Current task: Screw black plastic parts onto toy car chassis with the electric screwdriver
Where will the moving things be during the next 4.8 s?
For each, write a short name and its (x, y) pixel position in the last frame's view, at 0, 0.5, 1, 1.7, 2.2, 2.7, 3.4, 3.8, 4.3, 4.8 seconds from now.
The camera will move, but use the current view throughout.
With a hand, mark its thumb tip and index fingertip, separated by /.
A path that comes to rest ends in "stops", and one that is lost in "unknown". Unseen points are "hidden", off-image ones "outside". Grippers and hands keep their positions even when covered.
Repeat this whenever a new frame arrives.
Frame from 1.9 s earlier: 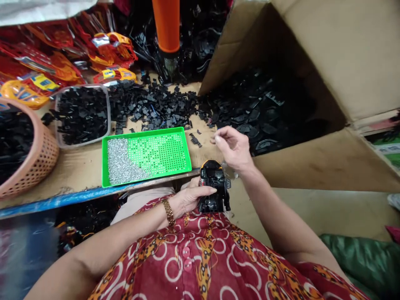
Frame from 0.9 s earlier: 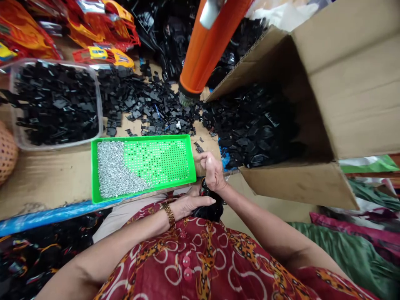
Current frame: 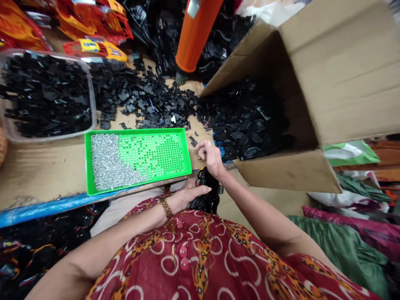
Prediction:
black toy car chassis with orange body: (208, 192) (207, 194) (207, 195) (215, 199) (214, 189) (218, 184) (212, 196) (204, 209) (212, 220) (213, 230)
left hand: (213, 188)/(212, 178) (213, 188)/(214, 173) (212, 186)/(211, 171) (215, 210)/(221, 183) (222, 170)/(225, 175) unknown
right hand: (207, 142)/(195, 154) (200, 149)/(192, 158) (197, 150)/(193, 158) (234, 179)/(220, 169) (220, 163)/(218, 160) (220, 162)/(220, 168) (215, 167)/(213, 167) (213, 183)/(214, 175) (216, 202)/(220, 191) (214, 207)/(222, 201)

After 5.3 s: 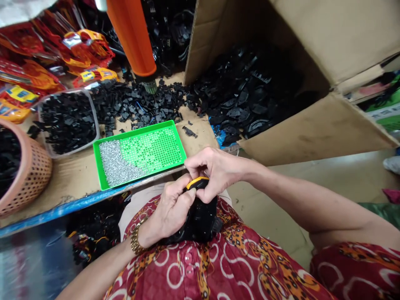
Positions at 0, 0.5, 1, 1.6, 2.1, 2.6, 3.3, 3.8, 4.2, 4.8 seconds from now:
black toy car chassis with orange body: (199, 213) (196, 214) (184, 207) (189, 216) (192, 189) (207, 184) (212, 187) stops
left hand: (197, 187)/(194, 197) (194, 185)/(185, 197) (185, 180)/(184, 189) (188, 192)/(188, 199) (183, 154)/(182, 157) (193, 158)/(186, 163) (202, 160)/(201, 165) (209, 164)/(207, 164) unknown
right hand: (198, 190)/(205, 181) (194, 188)/(198, 182) (194, 187)/(197, 180) (195, 193)/(201, 181) (187, 155)/(189, 151) (197, 155)/(205, 162) (198, 162)/(204, 158) (208, 169)/(203, 160) (205, 145)/(202, 144) (184, 141)/(181, 153)

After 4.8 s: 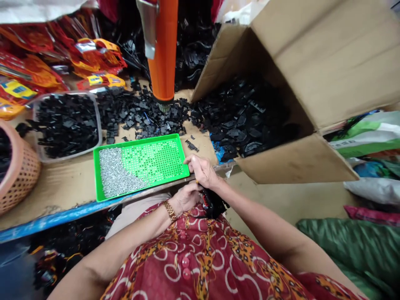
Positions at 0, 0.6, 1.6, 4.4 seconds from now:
black toy car chassis with orange body: (212, 202) (209, 197) stops
left hand: (205, 189)/(205, 185) (207, 184)/(207, 184) (208, 189)/(215, 171) (205, 170)/(215, 175)
right hand: (191, 157)/(185, 166) (204, 147)/(194, 156) (204, 150)/(194, 161) (236, 137)/(219, 152)

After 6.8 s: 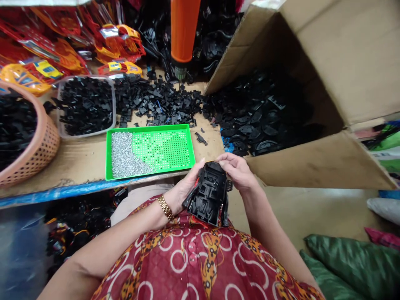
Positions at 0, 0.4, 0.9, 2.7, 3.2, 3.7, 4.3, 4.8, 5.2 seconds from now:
black toy car chassis with orange body: (208, 194) (213, 193) (214, 198) (197, 181) (198, 184) (201, 188) (214, 200) (202, 206) (201, 210)
right hand: (215, 163)/(216, 164) (212, 161)/(212, 157) (208, 140)/(209, 150) (209, 135)/(198, 146) (208, 133)/(198, 147) (207, 130)/(198, 146) (219, 179)/(219, 171) (208, 181)/(209, 178) (206, 188)/(205, 183)

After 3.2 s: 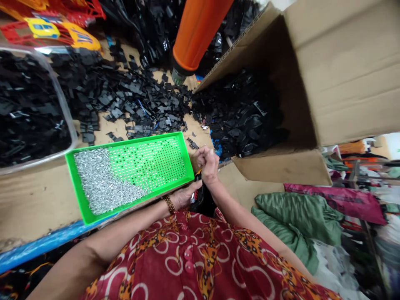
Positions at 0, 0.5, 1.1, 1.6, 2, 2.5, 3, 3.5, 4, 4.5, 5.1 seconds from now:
black toy car chassis with orange body: (202, 198) (205, 201) (227, 220) (215, 226) (218, 233) (212, 229) (207, 226) (197, 224) (163, 238) (164, 249) (168, 242)
orange electric screwdriver: (199, 35) (199, 35) (199, 35) (199, 35) (199, 35) (199, 35) (199, 35) (199, 35) outside hidden hidden
left hand: (203, 181)/(207, 177) (206, 178)/(212, 173) (225, 195)/(225, 194) (213, 197)/(213, 199) (214, 211)/(214, 217) (208, 196)/(198, 211) (213, 197)/(195, 205) (196, 191)/(189, 195) (145, 205)/(148, 202) (163, 213)/(160, 212) (170, 207)/(163, 212)
right hand: (212, 148)/(195, 159) (211, 147)/(195, 157) (230, 199)/(231, 194) (217, 201)/(218, 198) (218, 210)/(217, 205) (218, 207)/(208, 194) (208, 206)/(209, 195) (218, 165)/(217, 160) (193, 2)/outside unknown

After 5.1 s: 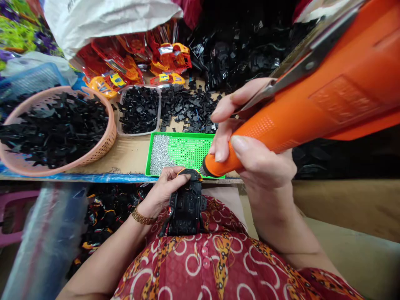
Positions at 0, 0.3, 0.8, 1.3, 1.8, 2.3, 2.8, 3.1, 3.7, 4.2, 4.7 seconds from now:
black toy car chassis with orange body: (186, 203) (188, 202) (189, 202) (190, 203) (189, 207) (197, 208) (198, 214) (196, 212) (195, 211) (194, 213) (195, 207)
orange electric screwdriver: hidden hidden (311, 106) hidden (295, 85) (303, 65) hidden hidden hidden hidden hidden
left hand: (196, 175)/(190, 183) (199, 176)/(191, 182) (200, 176)/(192, 181) (196, 178)/(192, 180) (195, 176)/(192, 175) (208, 180)/(203, 184) (209, 186)/(203, 192) (207, 186)/(201, 189) (205, 185)/(199, 189) (203, 186)/(194, 185) (191, 177)/(199, 177)
right hand: (218, 127)/(224, 100) (227, 144)/(241, 105) (217, 149)/(227, 120) (250, 144)/(258, 114) (227, 124)/(237, 107) (242, 104)/(253, 96) unknown

